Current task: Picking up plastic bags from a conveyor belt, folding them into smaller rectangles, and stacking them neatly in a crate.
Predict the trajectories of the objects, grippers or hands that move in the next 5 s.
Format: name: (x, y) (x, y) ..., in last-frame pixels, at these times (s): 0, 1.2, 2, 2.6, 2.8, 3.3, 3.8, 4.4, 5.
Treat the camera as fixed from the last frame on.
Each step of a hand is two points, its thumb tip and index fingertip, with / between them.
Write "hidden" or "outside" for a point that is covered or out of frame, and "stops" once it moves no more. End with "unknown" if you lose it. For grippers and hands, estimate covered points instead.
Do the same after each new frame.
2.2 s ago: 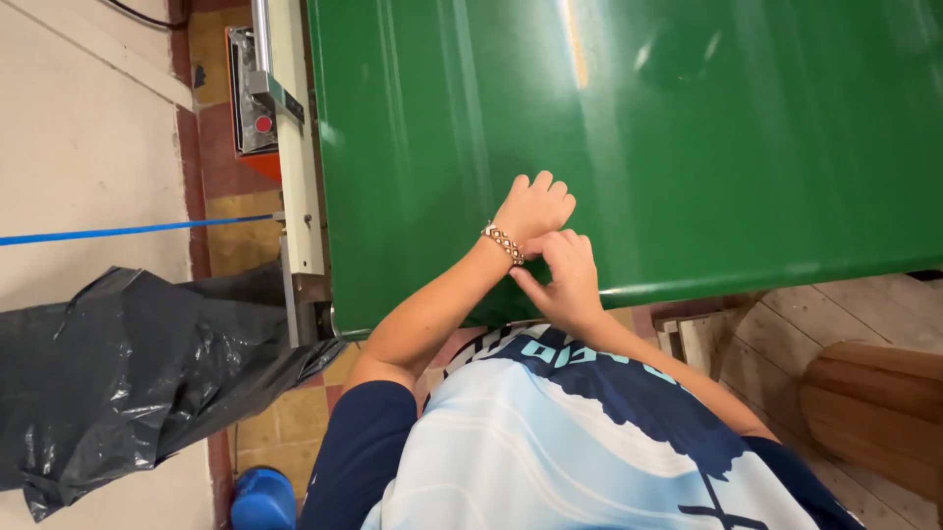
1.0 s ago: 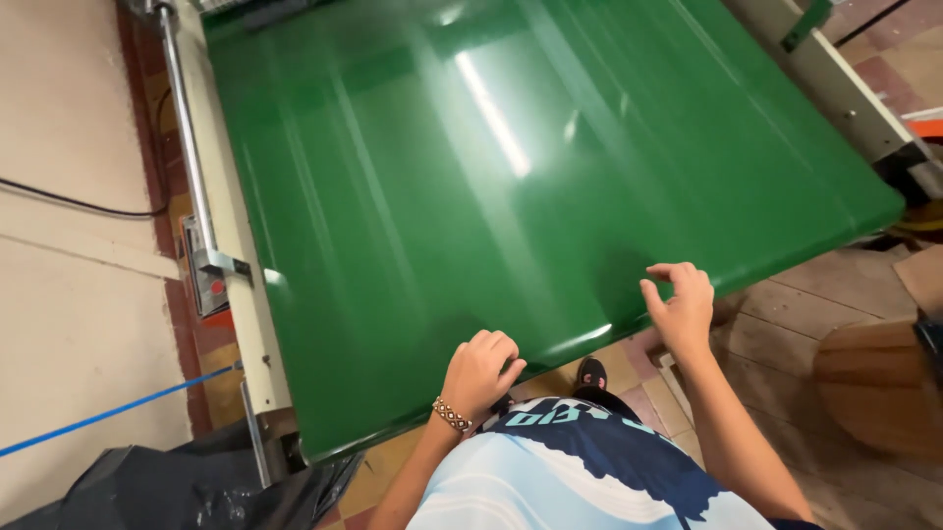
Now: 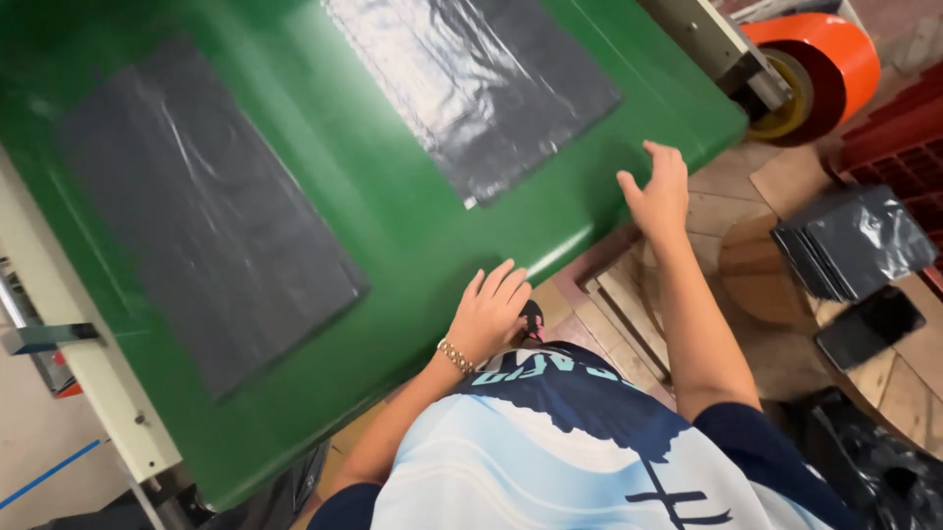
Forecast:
black plastic bag: (479, 81) (515, 146) (464, 129) (458, 115) (483, 139) (482, 142) (482, 150) (492, 138) (523, 137)
left hand: (521, 322)/(525, 288) (536, 265)/(542, 256) (393, 97)/(359, 71) (458, 111)/(450, 91) (352, 135)/(413, 123) (422, 178)/(384, 155) (482, 223)/(449, 177) (468, 212)/(468, 207) (487, 126)/(470, 144)
right hand: (622, 177)/(646, 146) (668, 166)/(653, 148) (476, 49)/(500, 15) (465, 23)/(473, 17) (518, 63)/(511, 52) (545, 134)/(537, 99) (510, 117)/(512, 61) (485, 222)/(468, 186) (555, 154)/(550, 155)

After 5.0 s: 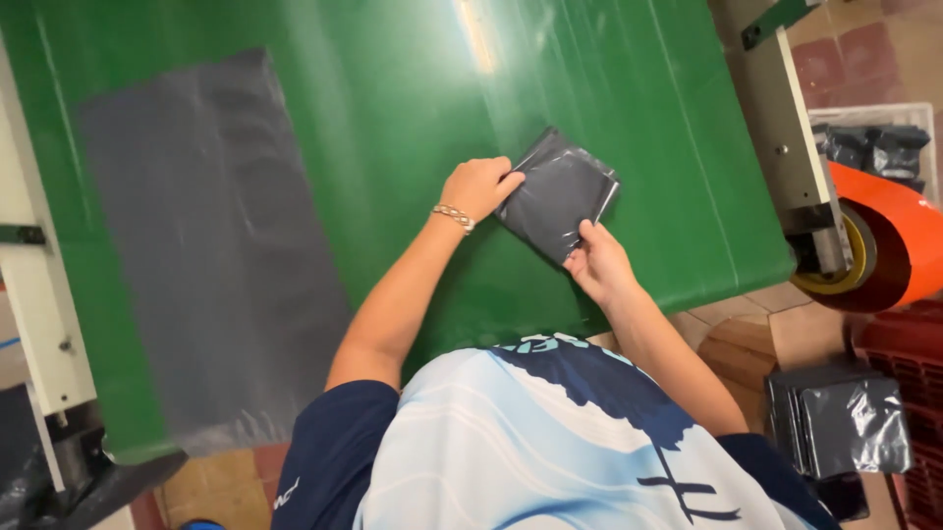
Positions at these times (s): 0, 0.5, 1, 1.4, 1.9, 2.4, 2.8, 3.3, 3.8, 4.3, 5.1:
black plastic bag: (214, 247) (214, 247) (236, 297) (220, 293) (206, 209) (257, 168) (255, 166) (225, 203) (211, 206) (255, 269) (357, 246)
left hand: (524, 176)/(500, 185) (433, 370)/(394, 310) (327, 425)/(291, 370) (292, 410)/(292, 395) (72, 264)/(55, 256) (114, 116)/(105, 112) (116, 112)/(65, 98) (53, 192)/(125, 187) (151, 270)/(149, 270) (208, 244)/(236, 278) (291, 254)/(278, 247)
right hand: (583, 223)/(578, 221) (450, 332)/(433, 300) (360, 407)/(303, 379) (305, 392)/(305, 385) (275, 216)/(265, 201) (254, 79)/(251, 39) (251, 83)/(266, 57) (241, 201)/(224, 203) (262, 232)/(238, 214) (252, 325)/(225, 312) (368, 257)/(394, 233)

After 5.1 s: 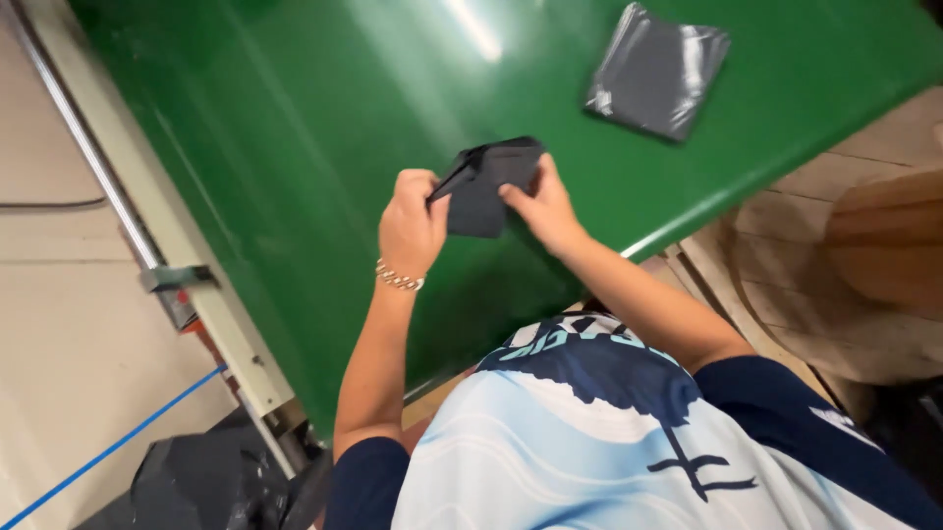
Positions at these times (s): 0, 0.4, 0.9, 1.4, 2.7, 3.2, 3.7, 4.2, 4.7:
black plastic bag: (486, 184) (657, 70) (692, 71) outside outside outside outside outside outside
left hand: (447, 190)/(432, 190) (620, 53)/(600, 53) (674, 40)/(661, 37) (868, 99)/(868, 80) (801, 160)/(797, 150) (841, 222)/(831, 212) outside outside outside
right hand: (501, 189)/(517, 160) (702, 65)/(741, 12) (724, 52)/outside outside outside outside outside outside outside

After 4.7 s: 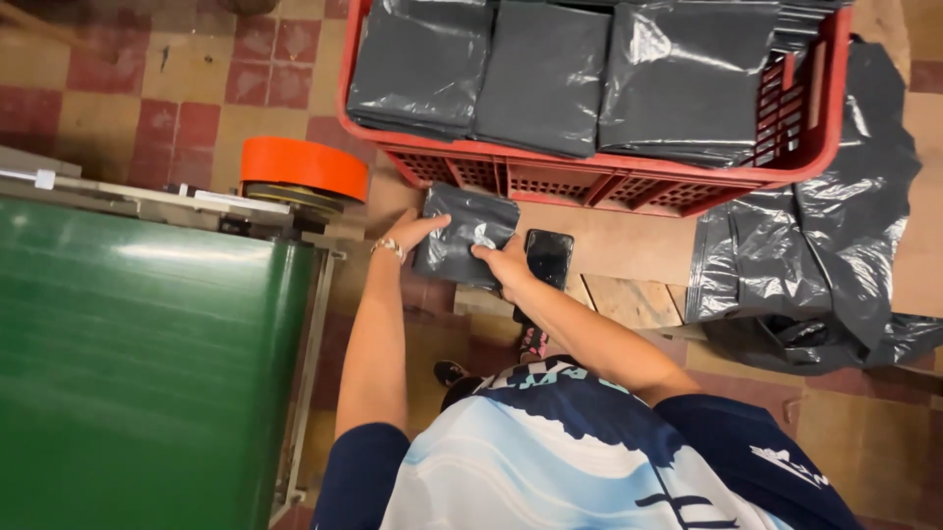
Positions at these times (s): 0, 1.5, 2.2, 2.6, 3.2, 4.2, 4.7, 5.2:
black plastic bag: (466, 233) outside outside (550, 79) (477, 156) hidden hidden hidden
stack of folded black bags: (466, 237) outside outside (552, 90) (481, 161) hidden hidden hidden
black plastic bag: hidden hidden (120, 395) (120, 395) (120, 395) (99, 433) (15, 523) (105, 405)
left hand: (455, 220)/(414, 216) outside outside (506, 55)/(475, 37) (417, 305)/(377, 282) (275, 454)/(217, 460) outside (58, 440)/(69, 449)
right hand: (464, 248)/(494, 235) outside outside (581, 74)/outside (400, 291)/(381, 257) (210, 331)/(218, 311) (214, 379)/(181, 386) (90, 332)/(91, 298)

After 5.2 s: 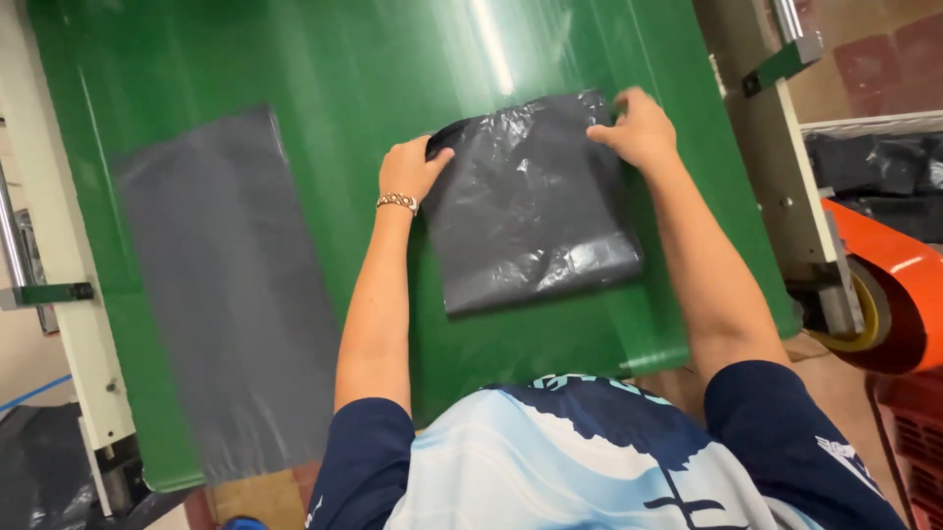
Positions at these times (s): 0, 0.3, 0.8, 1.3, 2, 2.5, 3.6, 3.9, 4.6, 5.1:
black plastic bag: (533, 203) (530, 197) (528, 244) (531, 252) (574, 255) (582, 257) stops
black plastic bag: (233, 291) (233, 291) (233, 291) (233, 291) (233, 291) (233, 291) (257, 265) (265, 207) (277, 199) (279, 239)
left hand: (449, 151)/(436, 160) (494, 180)/(469, 163) (404, 191)/(480, 193) (487, 307)/(464, 278) (514, 201)/(525, 234) (557, 231)/(531, 223) (160, 366)/(153, 364) (99, 183)/(106, 185) (152, 190)/(179, 193) (145, 250)/(162, 241)
right hand: (589, 132)/(618, 106) (564, 132)/(591, 86) (602, 202)/(592, 202) (617, 274)/(603, 256) (589, 301)/(580, 302) (609, 298)/(611, 294) (317, 354)/(308, 345) (237, 154)/(242, 145) (258, 128)/(260, 102) (261, 259)/(246, 266)

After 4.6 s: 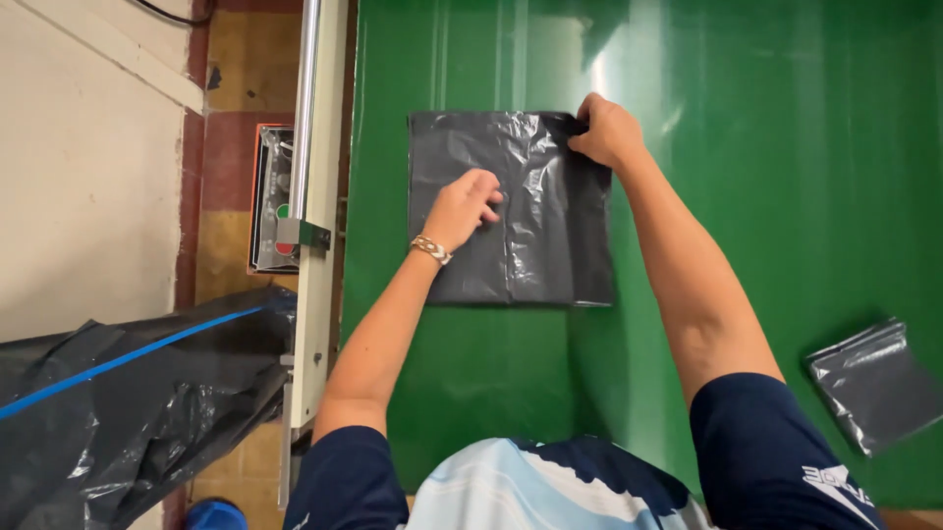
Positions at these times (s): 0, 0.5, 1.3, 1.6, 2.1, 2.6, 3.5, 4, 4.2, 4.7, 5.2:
black plastic bag: (510, 209) (502, 260) (524, 330) (539, 329) (553, 328) (849, 411) (862, 385) outside outside outside outside
left hand: (488, 178)/(497, 187) (393, 224)/(400, 217) (493, 394)/(486, 387) (494, 283)/(510, 316) (524, 306)/(506, 300) (831, 391)/(806, 373) (860, 348)/(831, 321) outside outside outside outside
right hand: (571, 143)/(582, 120) (573, 287)/(568, 292) (497, 402)/(491, 383) (567, 367)/(558, 376) (565, 350)/(559, 338) (869, 438)/outside (902, 416)/outside outside outside outside outside

